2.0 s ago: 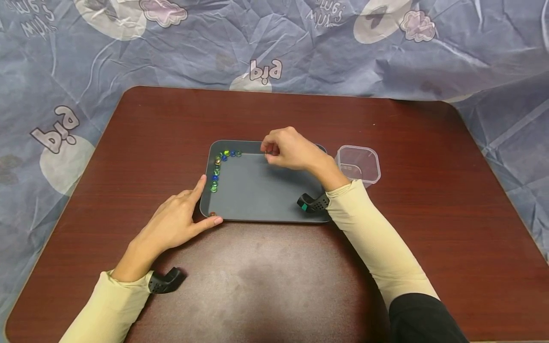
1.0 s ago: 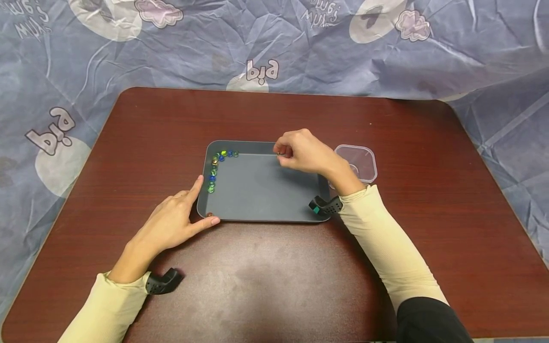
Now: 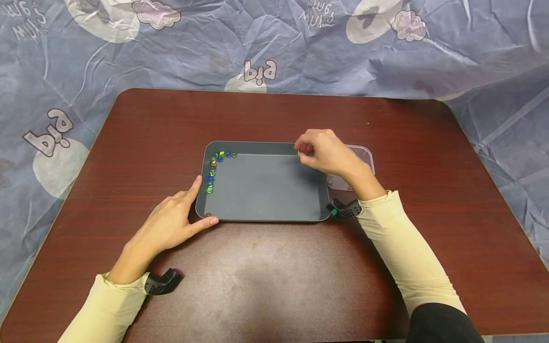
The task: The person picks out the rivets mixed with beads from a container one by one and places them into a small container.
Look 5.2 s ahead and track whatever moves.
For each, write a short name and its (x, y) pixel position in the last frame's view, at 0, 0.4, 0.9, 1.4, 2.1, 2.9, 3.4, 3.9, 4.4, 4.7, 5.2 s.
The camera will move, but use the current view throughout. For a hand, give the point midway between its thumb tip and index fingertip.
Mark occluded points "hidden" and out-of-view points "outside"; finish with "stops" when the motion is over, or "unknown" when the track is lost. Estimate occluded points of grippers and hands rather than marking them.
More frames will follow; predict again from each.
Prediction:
small metal rivet: (298, 152) (307, 151) (317, 151) (326, 152) (345, 154) (352, 160) hidden hidden hidden hidden hidden
right hand: (305, 152) (315, 151) (326, 151) (335, 152) (355, 155) (360, 160) (358, 158) (352, 155) (343, 152) (337, 153) (325, 148)

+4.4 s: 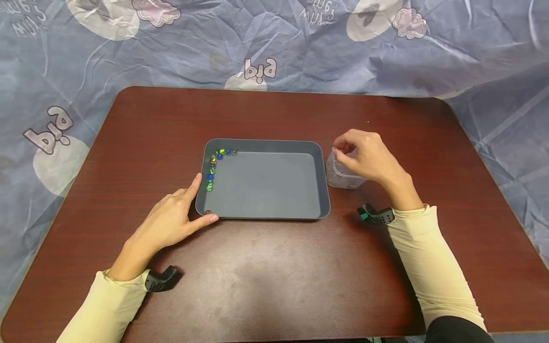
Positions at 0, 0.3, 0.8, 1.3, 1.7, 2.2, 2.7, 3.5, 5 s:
right hand: (343, 150) (337, 151) (324, 146) (313, 141) (301, 139) (284, 137) (273, 140) (264, 139) (244, 139)

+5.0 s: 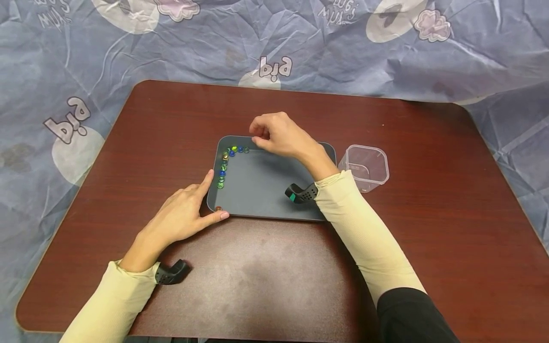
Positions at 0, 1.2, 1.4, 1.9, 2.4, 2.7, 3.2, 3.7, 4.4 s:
right hand: (259, 137) (236, 150) (234, 155) (233, 158) (233, 159) (234, 160) (234, 160) (235, 162) (241, 161)

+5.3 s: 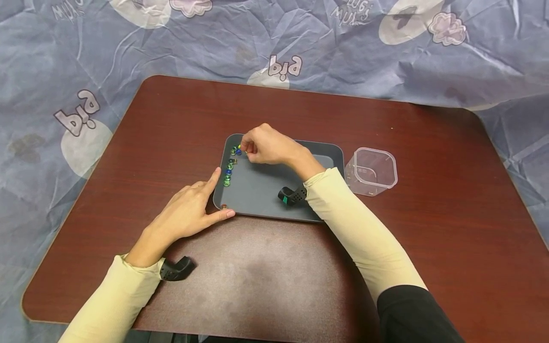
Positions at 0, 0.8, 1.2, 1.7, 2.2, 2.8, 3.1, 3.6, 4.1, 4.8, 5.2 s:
small copper rivet: (241, 149) (263, 152) (274, 155) (284, 156) (293, 156) (304, 155) (309, 154) (320, 153) (332, 152) (346, 154) (356, 154)
right hand: (253, 153) (272, 153) (283, 156) (293, 156) (301, 156) (312, 156) (317, 156) (328, 156) (340, 155) (354, 157) (366, 158)

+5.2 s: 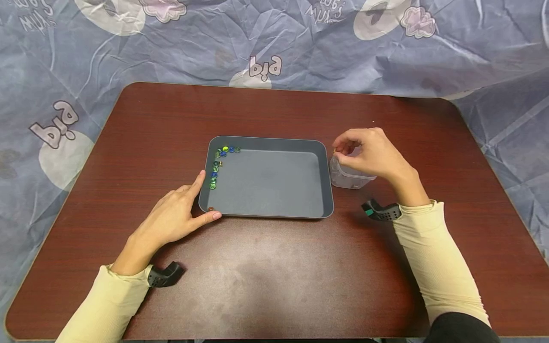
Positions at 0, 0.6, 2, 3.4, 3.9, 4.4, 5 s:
small copper rivet: (335, 150) (355, 151) (357, 171) stops
right hand: (344, 153) (364, 153) (363, 148) (329, 143) (316, 143) (305, 143) (291, 142)

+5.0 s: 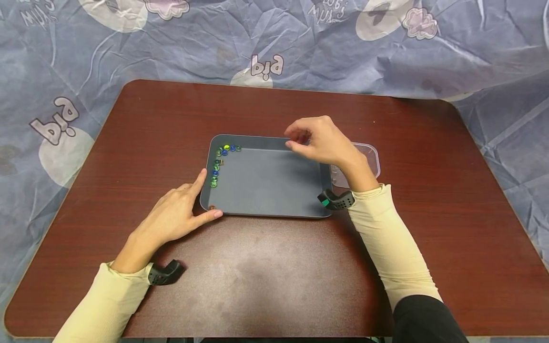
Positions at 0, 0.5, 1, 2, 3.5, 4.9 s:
right hand: (293, 141) (279, 138) (266, 140) (242, 141) (226, 161) (227, 163)

